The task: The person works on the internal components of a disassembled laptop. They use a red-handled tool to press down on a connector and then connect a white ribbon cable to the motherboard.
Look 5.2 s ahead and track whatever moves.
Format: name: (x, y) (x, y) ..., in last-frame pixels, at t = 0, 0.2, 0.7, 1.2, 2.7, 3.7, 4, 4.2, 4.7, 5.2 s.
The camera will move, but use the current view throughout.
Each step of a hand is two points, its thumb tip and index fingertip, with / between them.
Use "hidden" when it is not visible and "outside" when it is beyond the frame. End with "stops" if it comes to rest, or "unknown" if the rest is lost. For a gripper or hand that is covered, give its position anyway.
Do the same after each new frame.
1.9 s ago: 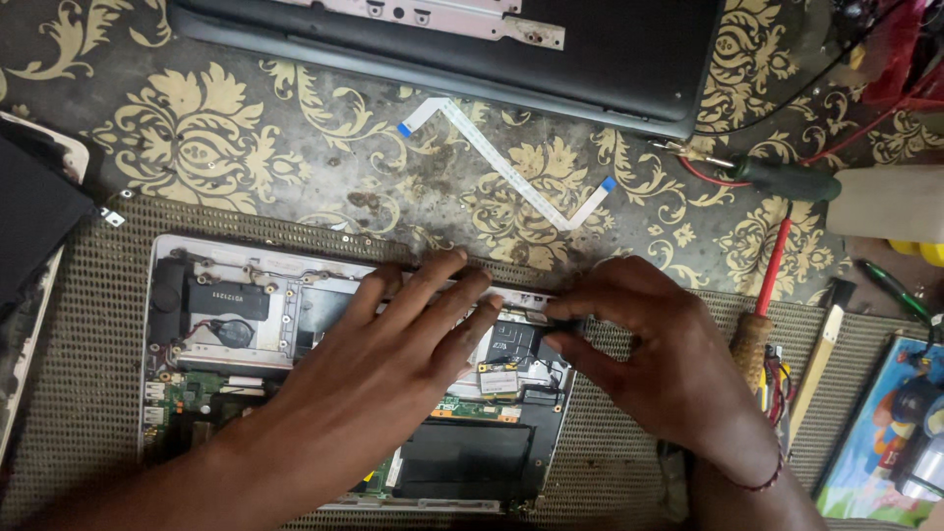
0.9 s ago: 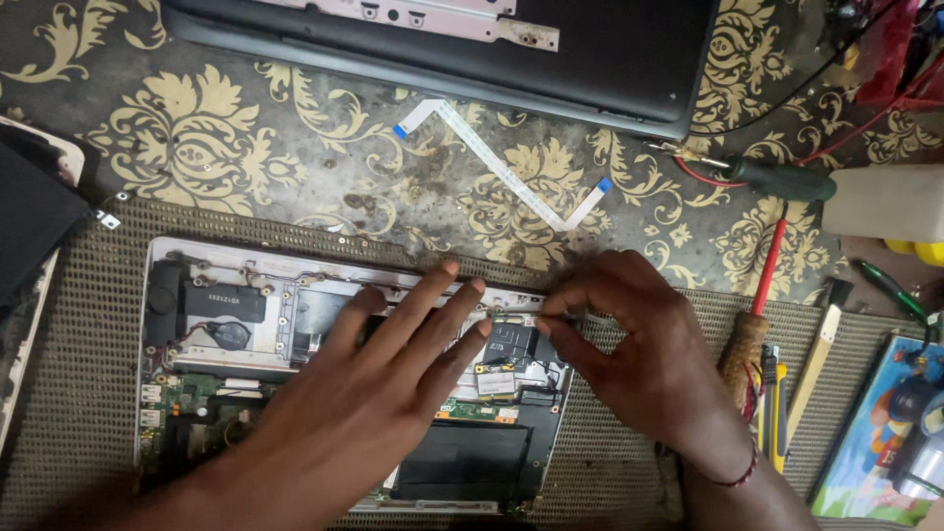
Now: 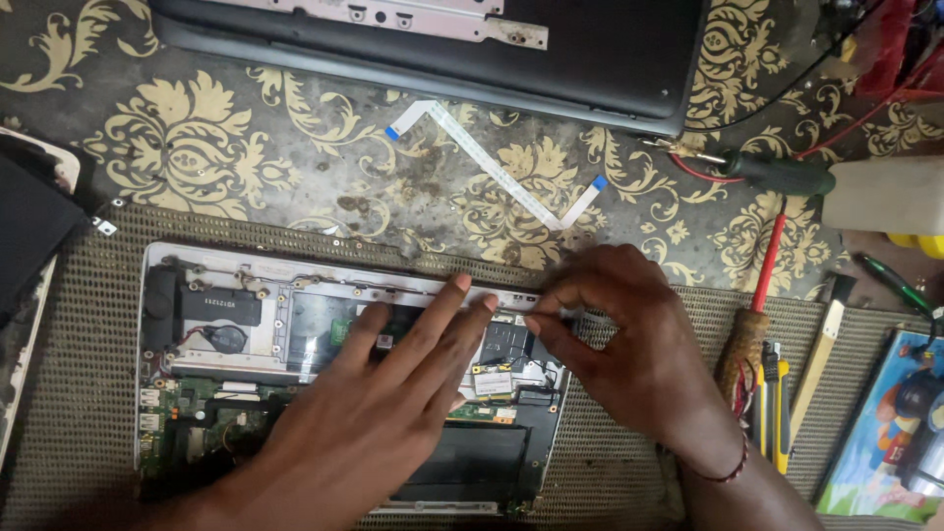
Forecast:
small narrow circuit board with white connector: (507, 317) (509, 318) (525, 318) (523, 316) (519, 320) (516, 318) (515, 320) (514, 319) (518, 333) (529, 321)
left hand: (446, 400)/(477, 333) (454, 403)/(494, 324) (452, 384)/(495, 315) (459, 392)/(500, 317) (487, 399)/(489, 309) (484, 378)/(484, 288) (483, 352)/(484, 295) (480, 351)/(488, 330) (486, 339)/(490, 337) (523, 327)/(536, 291)
right hand: (522, 323)/(541, 316) (522, 323)/(540, 318) (553, 315)/(559, 312) (543, 311)/(553, 312) (541, 316)/(548, 323) (543, 322)/(547, 318) (540, 326)/(545, 324) (536, 338)/(539, 328) (541, 340)/(538, 320) (548, 321)/(542, 314)

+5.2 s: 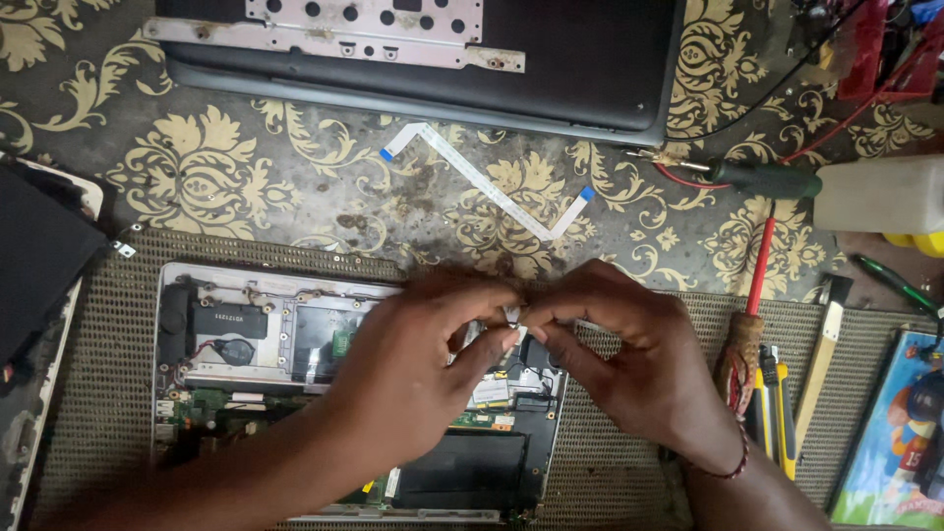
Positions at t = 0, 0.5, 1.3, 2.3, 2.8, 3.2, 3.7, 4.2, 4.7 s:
small narrow circuit board with white connector: (516, 327) (509, 327) (522, 321) (512, 325) (515, 325) (508, 323) (512, 328) (524, 309) (525, 307)
left hand: (511, 334)/(523, 299) (502, 322)/(508, 299) (445, 334)/(484, 303) (484, 330)/(490, 315) (480, 332)/(486, 323) (477, 328)/(489, 319) (497, 336)/(499, 317) (517, 334)/(525, 327) (502, 317)/(521, 273)
right hand: (533, 327)/(526, 320) (501, 372)/(523, 332) (522, 333)/(525, 317) (531, 329)/(538, 331) (527, 331)/(534, 330) (532, 327)/(533, 328) (530, 325)/(535, 325) (528, 324)/(534, 310) (536, 311)/(534, 302)

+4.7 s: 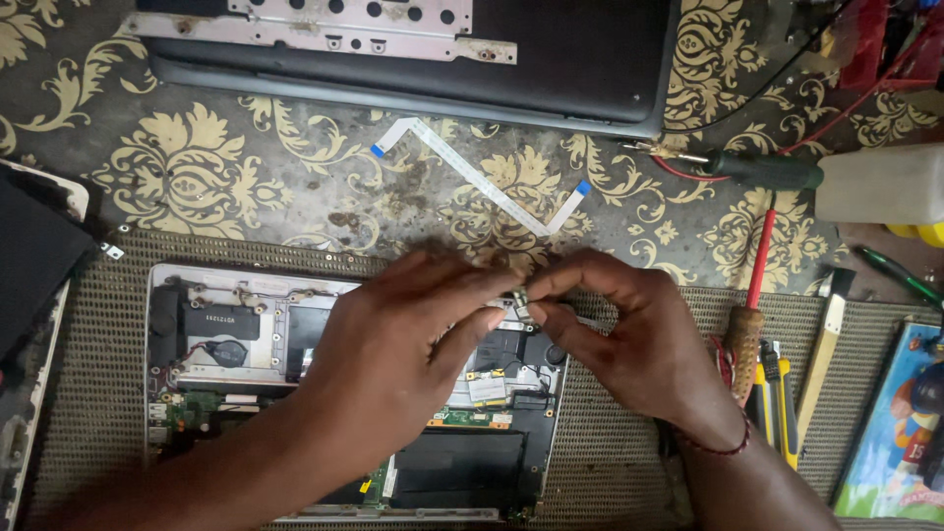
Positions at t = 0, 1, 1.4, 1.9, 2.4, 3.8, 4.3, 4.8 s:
small narrow circuit board with white connector: (521, 304) (511, 320) (512, 324) (505, 316) stops
left hand: (496, 315)/(516, 270) (497, 317)/(496, 307) (495, 325)/(495, 313) (463, 314)/(474, 318) (466, 318)/(465, 331) (468, 330)/(474, 311) (446, 336)/(477, 314) (452, 336)/(477, 314)
right hand: (532, 308)/(530, 298) (532, 321)/(536, 322) stops

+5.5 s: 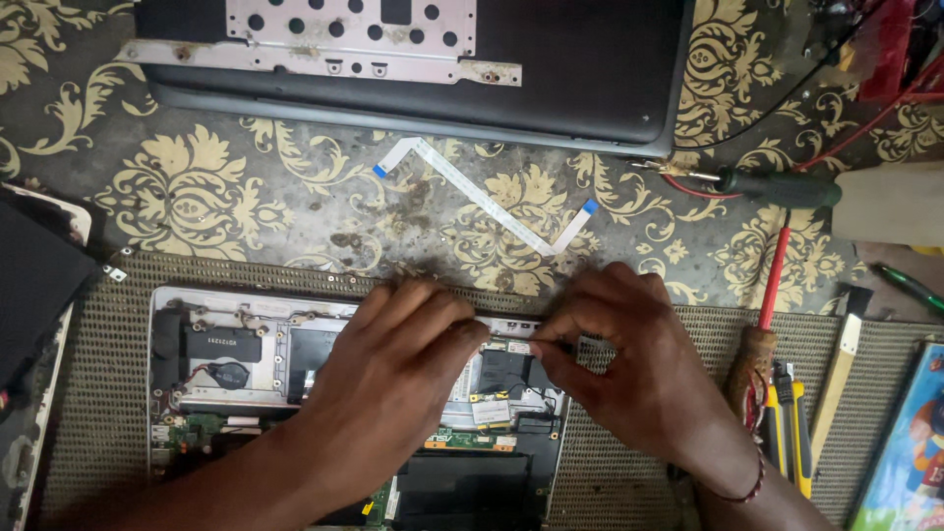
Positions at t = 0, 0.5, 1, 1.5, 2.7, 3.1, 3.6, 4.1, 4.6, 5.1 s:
left hand: (444, 357)/(478, 339) (449, 361)/(478, 341) (440, 378)/(476, 345) (444, 372)/(477, 339) (480, 411)/(499, 340) (480, 411)/(501, 345) (495, 418)/(506, 343) (491, 422)/(507, 347) (490, 426)/(506, 347) (491, 430)/(507, 348)

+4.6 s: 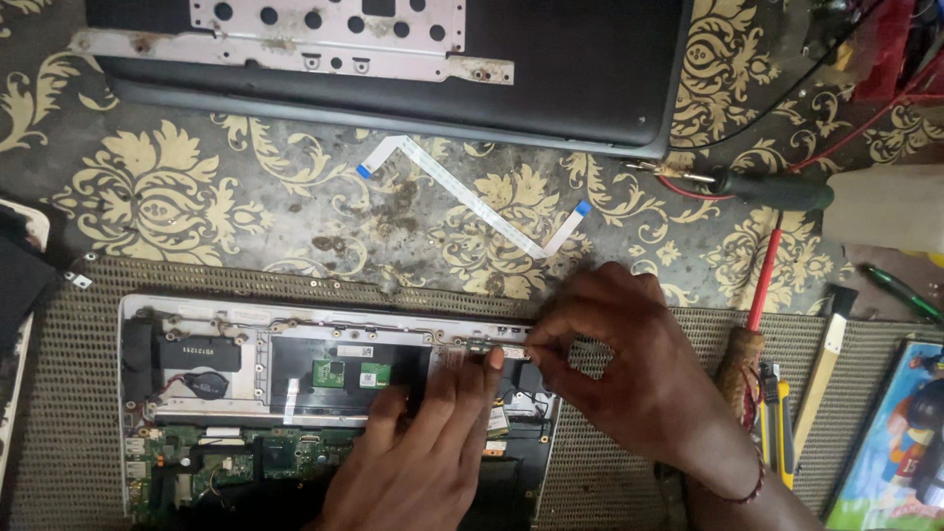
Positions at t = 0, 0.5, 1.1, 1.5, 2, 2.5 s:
left hand: (477, 434)/(493, 353) (477, 438)/(494, 355) (427, 424)/(458, 342) (454, 370)/(462, 345) (456, 372)/(466, 333) (462, 355)/(467, 343)

